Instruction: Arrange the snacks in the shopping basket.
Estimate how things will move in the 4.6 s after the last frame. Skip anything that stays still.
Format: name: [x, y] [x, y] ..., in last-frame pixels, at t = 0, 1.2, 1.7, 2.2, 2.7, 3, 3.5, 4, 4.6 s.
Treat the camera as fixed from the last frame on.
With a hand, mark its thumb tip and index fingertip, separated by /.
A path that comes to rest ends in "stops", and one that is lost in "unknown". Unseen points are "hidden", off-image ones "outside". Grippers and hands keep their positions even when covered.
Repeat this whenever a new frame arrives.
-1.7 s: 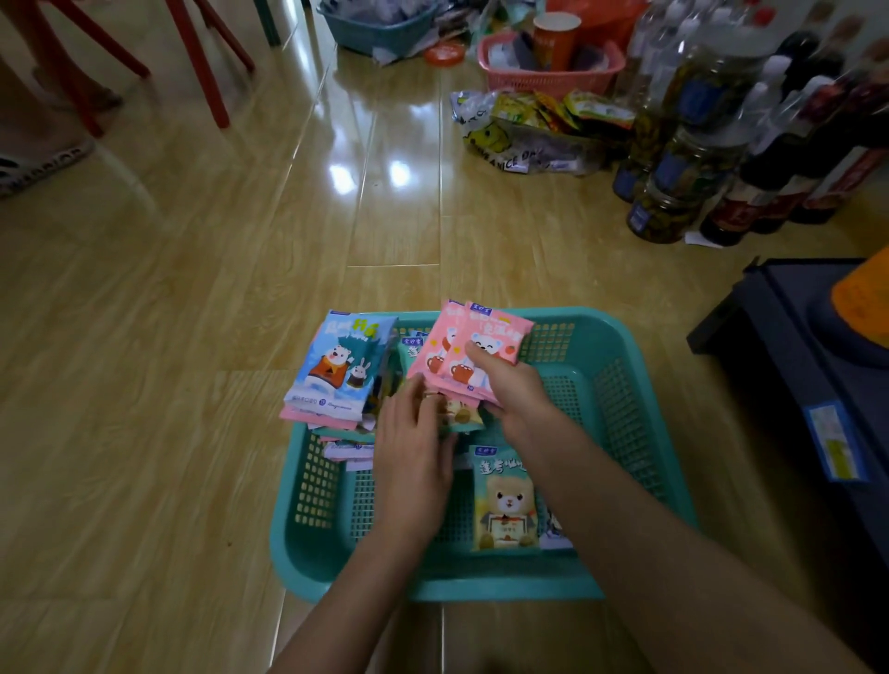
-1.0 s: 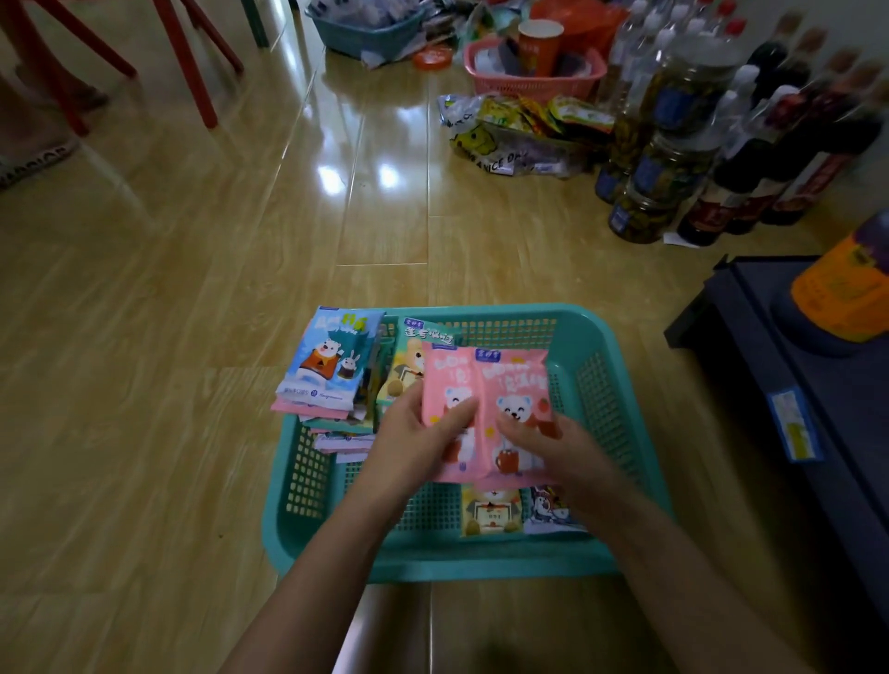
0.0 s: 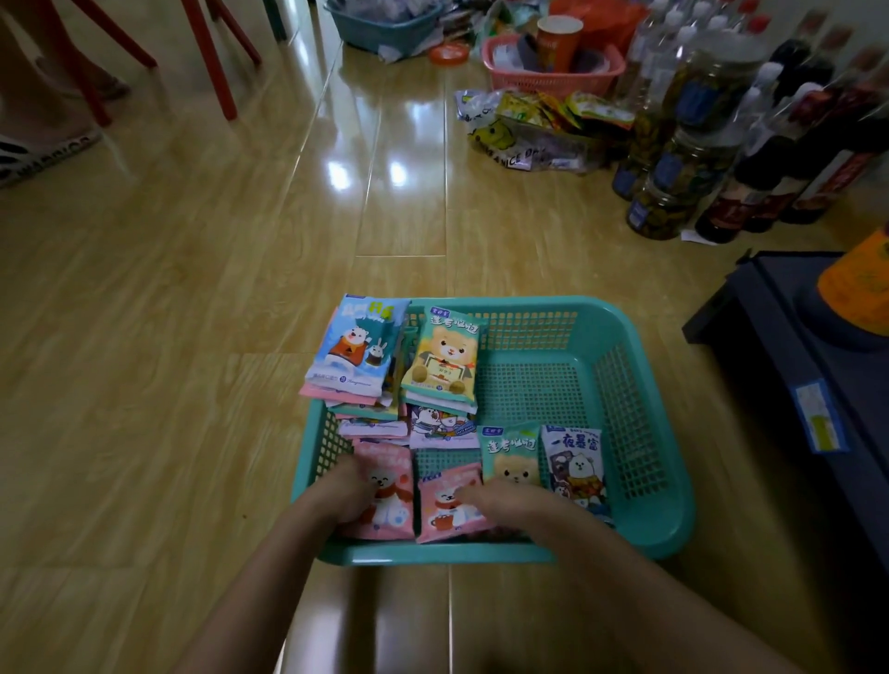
pink polar bear packet: [382, 492] [387, 484] [369, 475] hidden hidden hidden hidden hidden hidden
pink polar bear packet: [454, 503] [444, 486] [401, 487] [365, 477] stops
blue bear and rabbit packet: [358, 345] [358, 345] [358, 345] [358, 345] [365, 339] [363, 337] [363, 329] [413, 398] [530, 453]
green teddy bear packet: [446, 356] [446, 356] [446, 356] [446, 356] [446, 356] [441, 351] [439, 351] [525, 450] [519, 458]
left hand: [382, 483]/[378, 482] [386, 487]/[368, 467] [352, 469]/[354, 458] [296, 431]/[301, 423] [380, 349]/[334, 331] [390, 349]/[336, 339] [392, 336]/[359, 332] [410, 399]/[416, 384] [515, 463]/[517, 460]
right hand: [457, 484]/[462, 501] [443, 483]/[465, 507] [417, 482]/[420, 510] [376, 469]/[411, 495] [428, 359]/[445, 372] [428, 357]/[483, 338] [435, 350]/[456, 369] [526, 444]/[534, 467] [596, 405]/[606, 422]

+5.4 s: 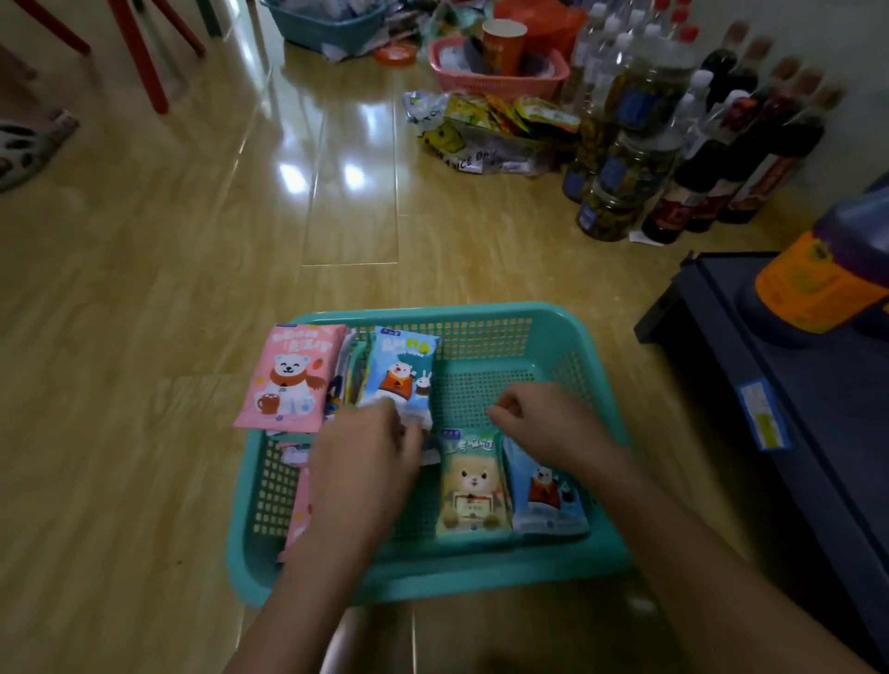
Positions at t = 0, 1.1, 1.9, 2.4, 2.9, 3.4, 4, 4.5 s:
pink polar bear packet: [292, 377] [281, 464] [326, 523] [317, 518] stops
blue bear and rabbit packet: [399, 375] [501, 405] [539, 479] [532, 464] stops
purple cartoon packet: hidden [300, 380] [300, 380] [304, 379] [309, 371] [303, 441] [358, 479] [486, 379]
green teddy bear packet: hidden [389, 385] [389, 385] [387, 383] [391, 378] [475, 475] [473, 483] [467, 483]
left hand: [419, 409]/[397, 431] [302, 444]/[302, 448] [334, 570]/[292, 560] [328, 385]/[280, 366] [345, 375]/[297, 370] [315, 434]/[316, 434] [356, 480]/[364, 475] [421, 397]/[426, 411]
right hand: [486, 399]/[507, 422] [515, 401]/[528, 427] [533, 450]/[552, 435] [393, 389]/[421, 386] [381, 381]/[405, 392] [475, 466]/[490, 489] [472, 472]/[507, 472] [492, 379]/[491, 393]

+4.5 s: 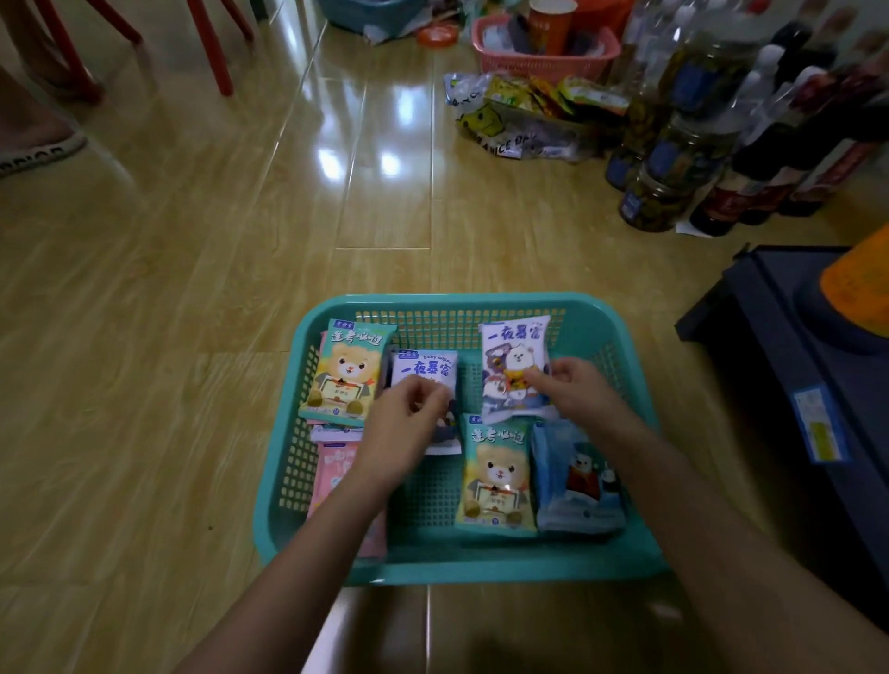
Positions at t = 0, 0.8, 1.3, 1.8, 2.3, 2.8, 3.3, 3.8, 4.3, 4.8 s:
purple cartoon packet: [426, 389] [420, 399] [457, 361] [536, 381] stops
green teddy bear packet: [347, 371] [350, 363] [349, 366] [370, 383] [493, 469] [486, 477] stops
blue bear and rabbit packet: hidden hidden [421, 395] [421, 395] [421, 395] [416, 393] [415, 387] [507, 381] [596, 443] [575, 474]
pink polar bear packet: hidden hidden hidden [328, 357] [328, 357] [344, 364] [353, 371] [333, 457] [353, 504] [362, 484]
left hand: [448, 384]/[452, 398] [345, 385]/[320, 366] [361, 376]/[320, 372] [360, 386]/[372, 383] [487, 478]/[472, 481] [369, 369]/[331, 344] [383, 385]/[334, 350] [359, 450]/[344, 429] [356, 502]/[333, 504] [336, 418]/[335, 411]
right hand: [521, 370]/[520, 384] [406, 404]/[458, 385] [466, 346]/[474, 363] [548, 377]/[568, 350] [521, 374]/[508, 368] [404, 397]/[451, 373] [408, 392]/[448, 372] [515, 363]/[516, 370] [592, 425]/[612, 419] [528, 404]/[545, 397]

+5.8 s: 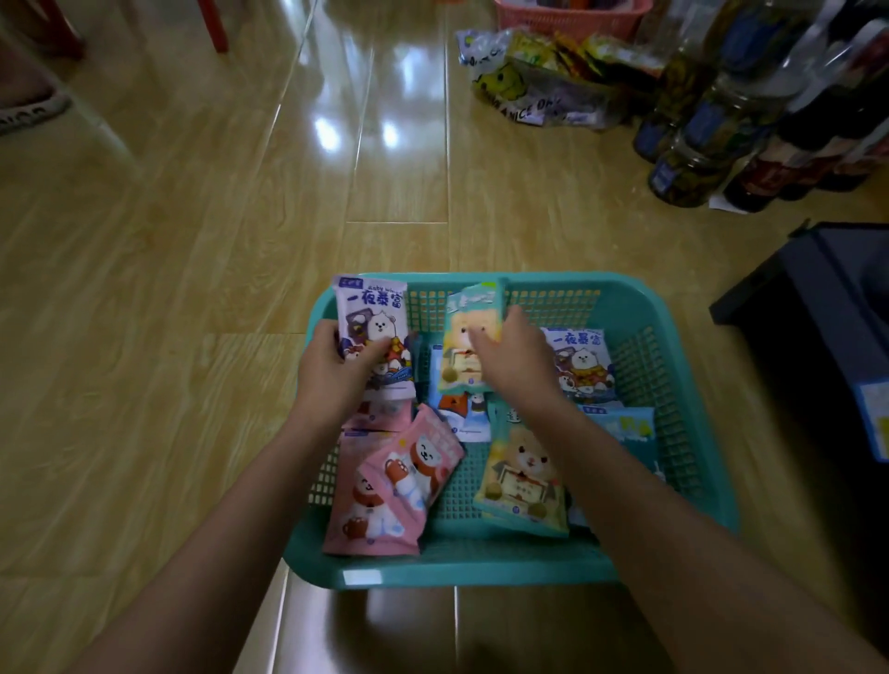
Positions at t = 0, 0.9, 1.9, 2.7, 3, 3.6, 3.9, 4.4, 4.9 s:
pink polar bear packet: [414, 468] hidden [449, 465] [372, 485] [372, 485] [372, 485] [372, 485] [372, 485] hidden
purple cartoon packet: [374, 335] [567, 341] [581, 352] stops
green teddy bear packet: [472, 338] [539, 457] stops
pink polar bear packet: [381, 413] [381, 413] [381, 413] [381, 413] [372, 369] [487, 321] [543, 338] [439, 433] [355, 479]
blue bear and rabbit packet: hidden hidden hidden hidden hidden [390, 367] [406, 352] [316, 324] [253, 380]
left hand: [386, 336]/[366, 333] [557, 340]/[548, 341] [456, 453]/[434, 417] [355, 431]/[344, 417] [333, 369]/[329, 373] [414, 383]/[375, 355] [415, 381]/[377, 348] [342, 324]/[314, 301] [289, 366]/[271, 348]
right hand: [473, 320]/[494, 318] [615, 385]/[640, 398] [518, 360]/[522, 371] [386, 373]/[424, 386] [363, 383]/[415, 367] [486, 320]/[491, 324] [540, 340]/[541, 338] [429, 430]/[433, 446] [348, 466]/[400, 481]

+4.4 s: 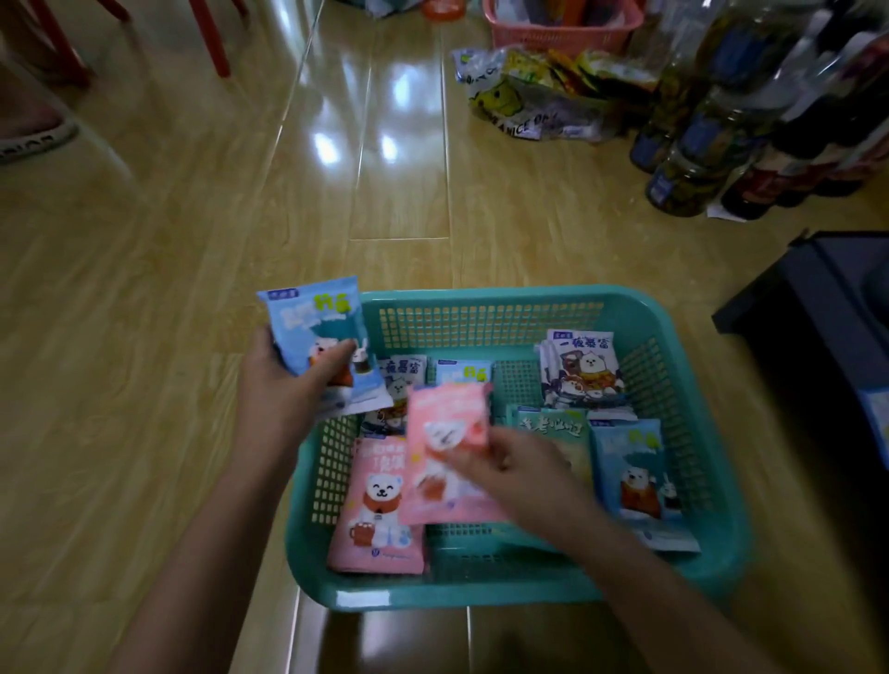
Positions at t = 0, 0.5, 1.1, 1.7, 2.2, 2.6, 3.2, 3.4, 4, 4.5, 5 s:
pink polar bear packet: [450, 453] [368, 498] [378, 490] stops
blue bear and rabbit packet: [326, 347] [267, 406] [557, 389] [675, 488] [646, 462] [646, 462] [646, 462] [646, 462] hidden hidden hidden
blue bear and rabbit packet: [464, 378] [464, 378] [464, 378] [464, 378] [464, 378] [461, 406] [461, 393] [475, 341] [663, 488] stops
purple cartoon packet: [396, 392] [396, 392] [396, 392] [396, 392] [396, 392] [406, 386] [408, 366] [402, 324] [505, 390] [603, 363] [612, 367]
left hand: [350, 344]/[322, 323] [300, 388]/[281, 371] [521, 382]/[528, 366] [657, 453]/[612, 442] [449, 375]/[436, 387] [414, 390]/[377, 366] [413, 372]/[405, 343] [420, 333]/[402, 302] [513, 377]/[499, 363] [585, 348]/[587, 356] [410, 361]/[368, 326]
right hand: [439, 449]/[443, 464] [359, 486]/[411, 499] [654, 393]/[657, 397] [704, 403]/[700, 402] [528, 373]/[528, 383] [441, 390]/[483, 355] [451, 376]/[474, 374] [470, 323]/[482, 319] [653, 464]/[676, 459] [711, 418]/[740, 441] [702, 418]/[698, 413]

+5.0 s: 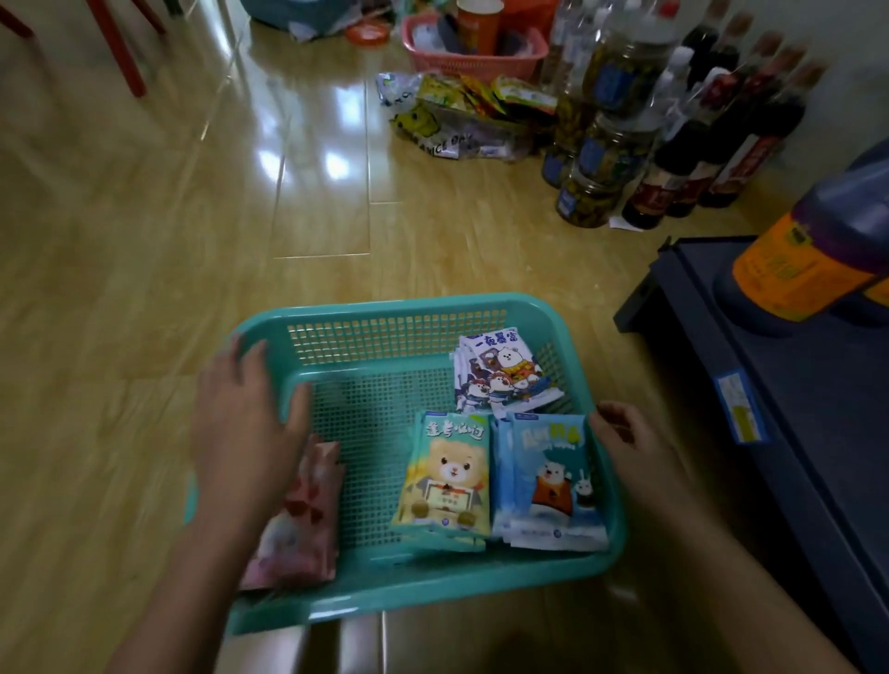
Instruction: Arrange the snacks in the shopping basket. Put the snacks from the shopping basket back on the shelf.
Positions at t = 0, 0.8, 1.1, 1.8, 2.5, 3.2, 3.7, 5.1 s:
teal plastic basket: [408, 453] [377, 434] hidden hidden hidden hidden hidden hidden
green teddy bear packet: [447, 474] [424, 462] hidden hidden hidden hidden hidden hidden
pink polar bear packet: [289, 528] [187, 517] hidden hidden hidden hidden hidden hidden
blue bear and rabbit packet: [553, 481] [552, 463] hidden hidden hidden hidden hidden hidden
purple cartoon packet: [508, 370] [495, 338] outside hidden hidden hidden hidden hidden
left hand: [302, 375]/[259, 343] [135, 466]/[171, 438] unknown
right hand: [585, 411]/[584, 407] [584, 388]/[550, 393] unknown

